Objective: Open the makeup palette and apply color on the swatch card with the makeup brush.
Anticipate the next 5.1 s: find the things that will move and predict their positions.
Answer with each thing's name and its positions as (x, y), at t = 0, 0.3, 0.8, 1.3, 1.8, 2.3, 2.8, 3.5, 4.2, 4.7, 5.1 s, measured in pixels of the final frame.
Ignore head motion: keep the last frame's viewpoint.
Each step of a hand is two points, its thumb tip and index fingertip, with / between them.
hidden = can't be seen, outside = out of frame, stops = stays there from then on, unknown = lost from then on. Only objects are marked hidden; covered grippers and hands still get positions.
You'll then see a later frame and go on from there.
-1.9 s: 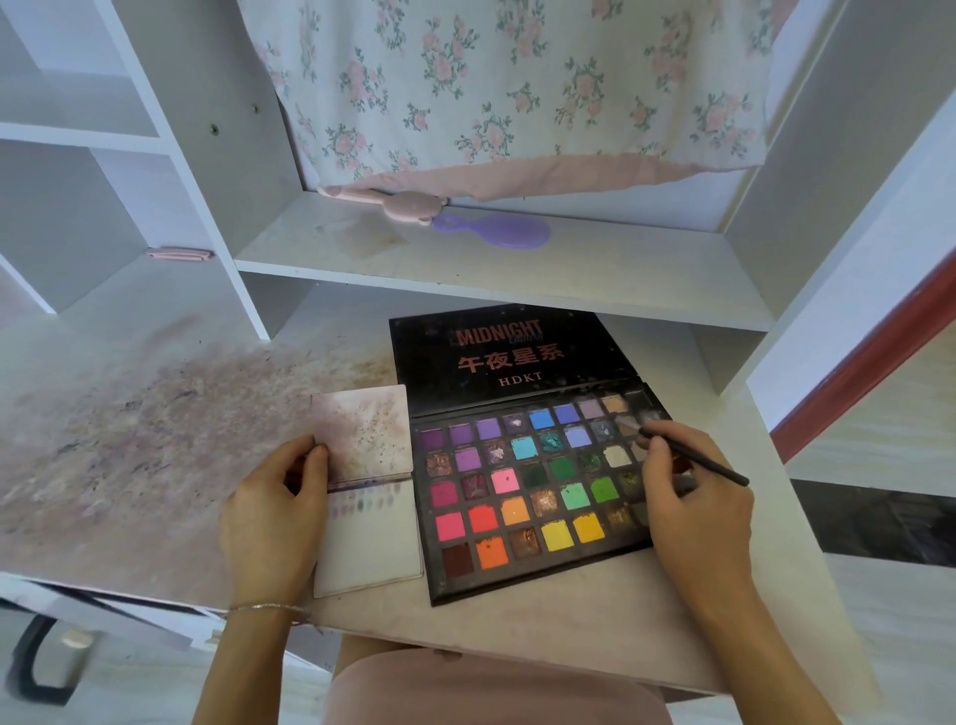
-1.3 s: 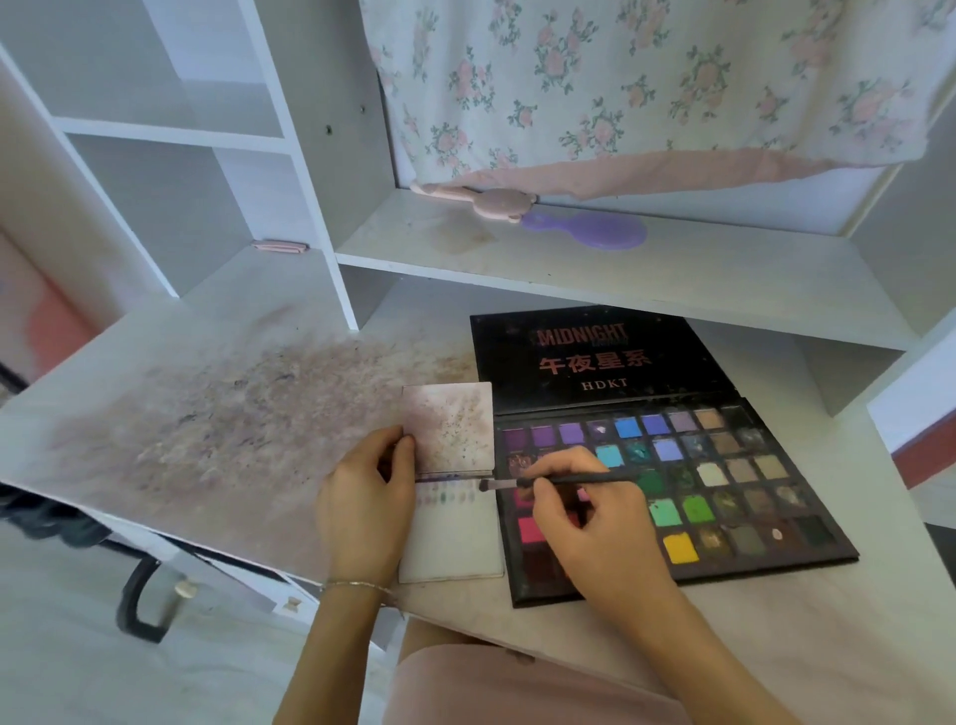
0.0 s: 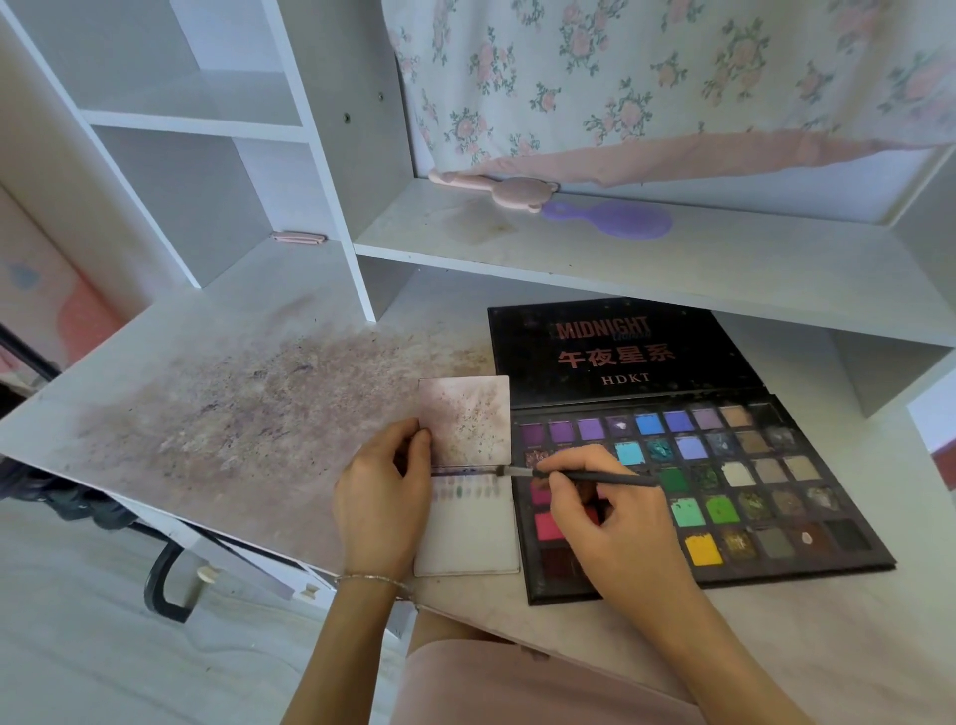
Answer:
black makeup brush: (577, 475) (605, 467) (619, 449) (605, 465) (606, 467) (504, 476) (471, 489) (474, 496) (473, 490) (564, 434) (649, 440)
small white swatch card booklet: (468, 475) (465, 475) (446, 482) stops
left hand: (417, 428)/(421, 416) (417, 430)/(423, 423) (395, 450)/(400, 444) (396, 451)/(406, 446) (403, 444)/(414, 446) stops
right hand: (545, 471)/(533, 476) (573, 456)/(557, 448) (586, 443)/(567, 438) (572, 461)/(562, 482) (572, 463)/(559, 480) (474, 481)/(467, 482) (445, 502)/(432, 502) (445, 505)/(437, 512) (445, 501)/(437, 508) (547, 425)/(514, 437) (620, 442)/(606, 454)

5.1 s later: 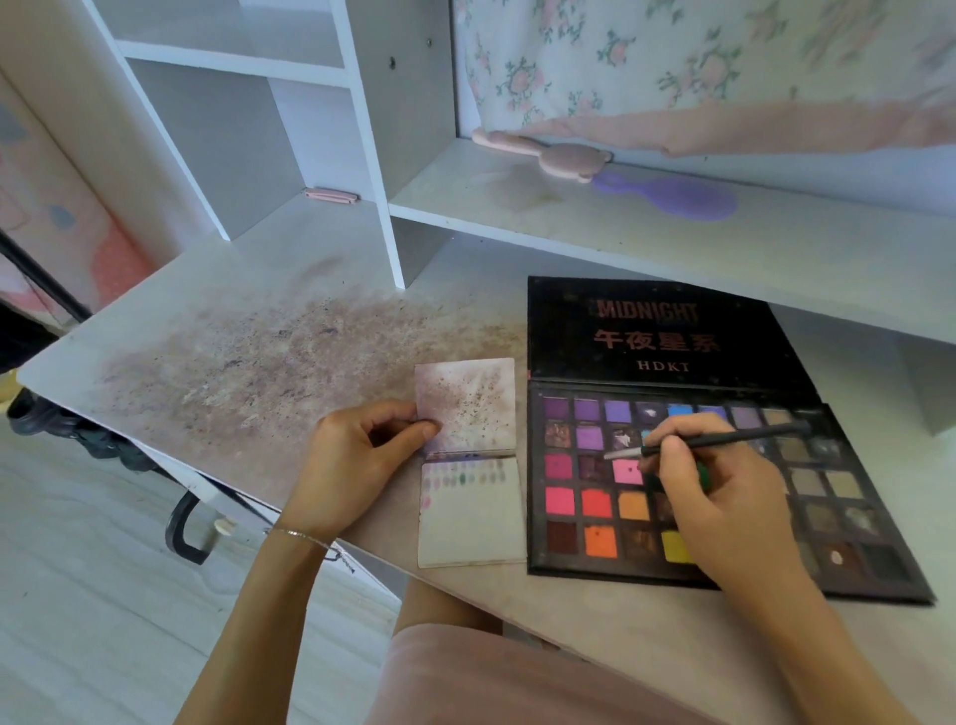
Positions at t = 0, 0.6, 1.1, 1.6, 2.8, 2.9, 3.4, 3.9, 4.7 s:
black makeup brush: (696, 441) (669, 449) (657, 445) (511, 465) (504, 474) (504, 477) (521, 460) (726, 473) (717, 489)
right hand: (662, 439)/(646, 451) (629, 443)/(618, 459) (626, 442)/(606, 449) (476, 471)/(463, 479) (475, 483)/(460, 488) (476, 486)/(460, 490) (489, 460)/(471, 461) (676, 460)/(659, 454) (673, 478)/(666, 479)

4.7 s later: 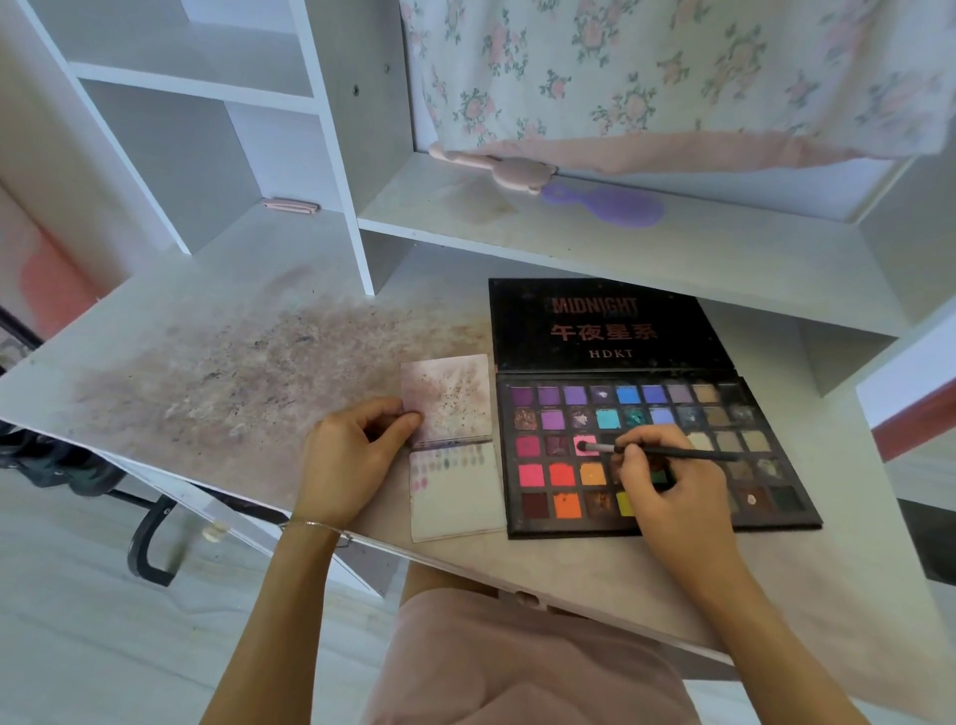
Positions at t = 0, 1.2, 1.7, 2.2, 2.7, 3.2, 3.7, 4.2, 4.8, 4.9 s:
black makeup brush: (657, 451) (499, 466) (499, 470) (509, 463) (655, 438) (702, 440) (697, 441) (590, 444) (504, 461) (503, 462)
right hand: (623, 447)/(617, 447) (470, 472)/(459, 468) (472, 477)/(462, 474) (480, 467)/(468, 466) (613, 429)/(601, 422) (664, 437)/(651, 436) (659, 438)/(653, 440) (552, 446)/(544, 452) (473, 468)/(462, 469) (471, 469)/(462, 468)

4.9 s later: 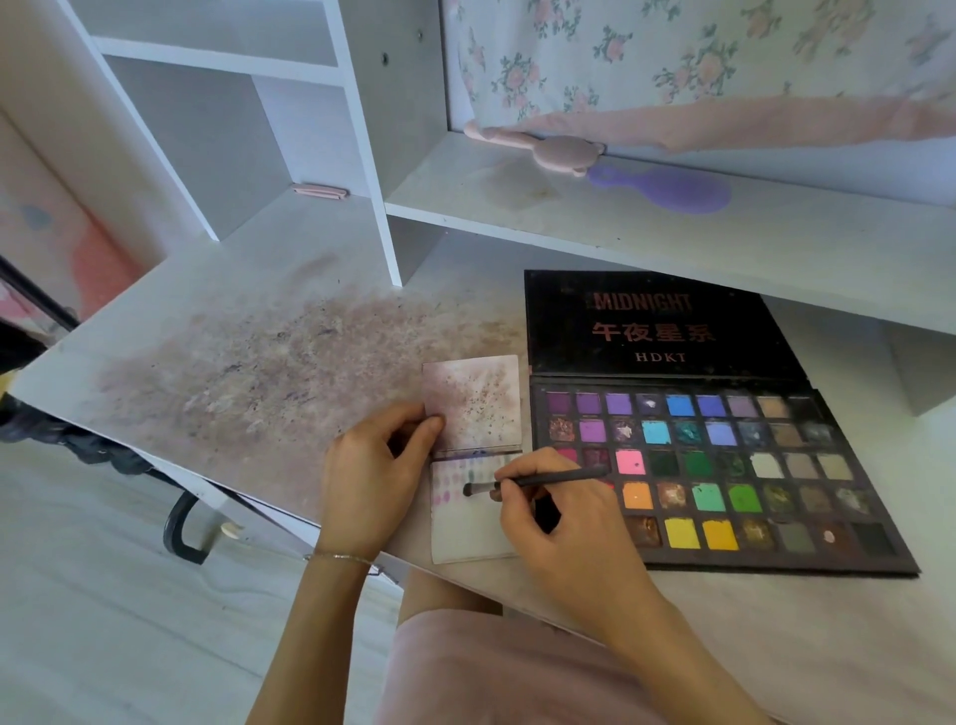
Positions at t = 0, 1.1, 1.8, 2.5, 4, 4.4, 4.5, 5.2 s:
black makeup brush: (536, 480) (541, 485) (720, 480) (803, 465) (552, 477) (544, 483) (544, 480) (536, 479)
right hand: (500, 485)/(489, 484) (506, 487)/(496, 487) (664, 464)/(652, 456) (746, 457)/(740, 465) (510, 479)/(504, 486) (507, 489)/(497, 489) stops

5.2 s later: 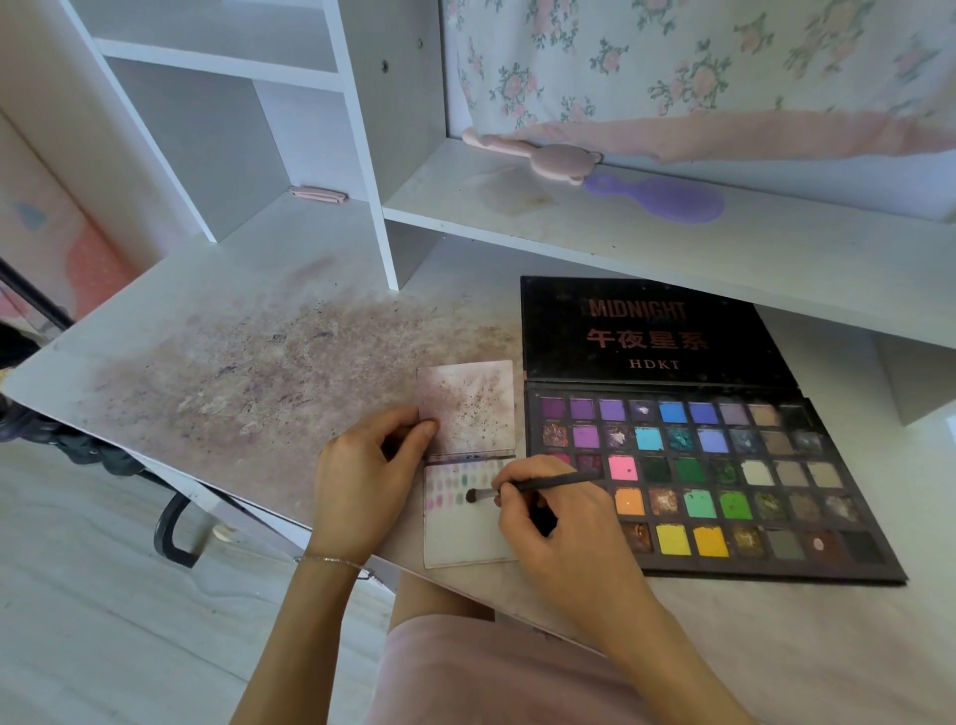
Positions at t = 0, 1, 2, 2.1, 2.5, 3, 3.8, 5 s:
black makeup brush: (529, 484) (852, 495) (822, 487) (830, 488) (769, 491) (593, 481) (544, 491) (593, 482)
right hand: (500, 489)/(487, 488) (781, 465)/(773, 475) (770, 469)/(753, 467) (777, 466)/(767, 472) (714, 475)/(697, 475) (546, 478)/(539, 481) (506, 493)/(498, 491) (553, 471)/(531, 458)

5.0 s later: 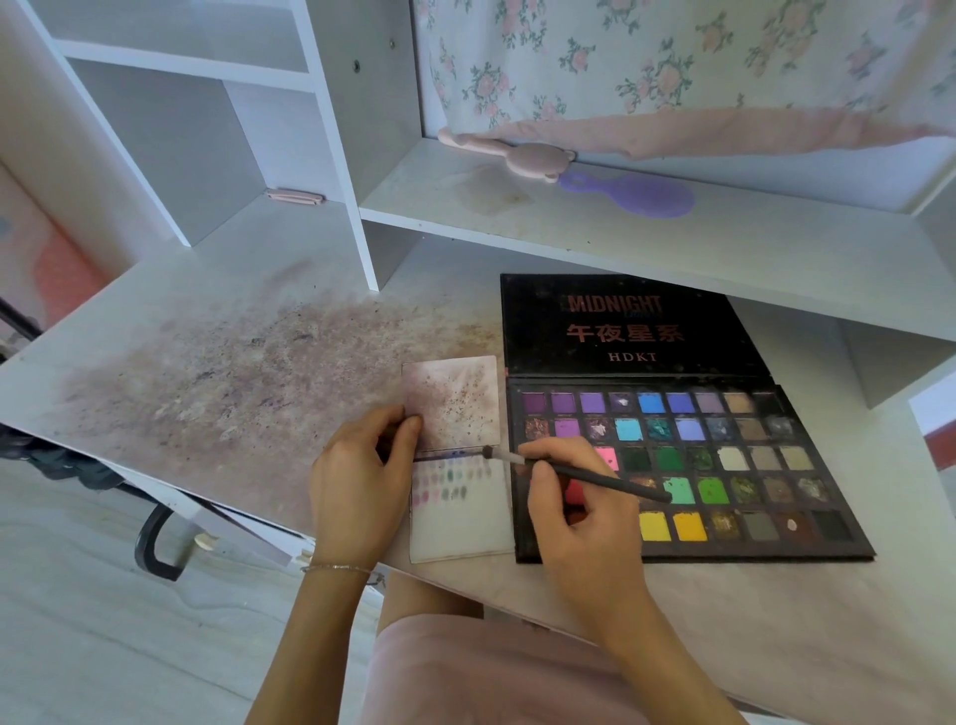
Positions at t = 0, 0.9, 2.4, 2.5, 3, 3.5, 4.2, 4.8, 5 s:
black makeup brush: (574, 472) (850, 511) (627, 504) (583, 494) (550, 494) (553, 495) (582, 493) (775, 505) (850, 498)
left hand: (412, 415)/(414, 418) (421, 407)/(422, 403) stops
right hand: (534, 463)/(513, 451) (789, 478)/(785, 461) (577, 498)/(567, 494) (540, 492)/(530, 493) (512, 490)/(499, 481) (518, 494)/(502, 486) (538, 489)/(524, 489) (706, 479)/(707, 469) (772, 474)/(775, 469)

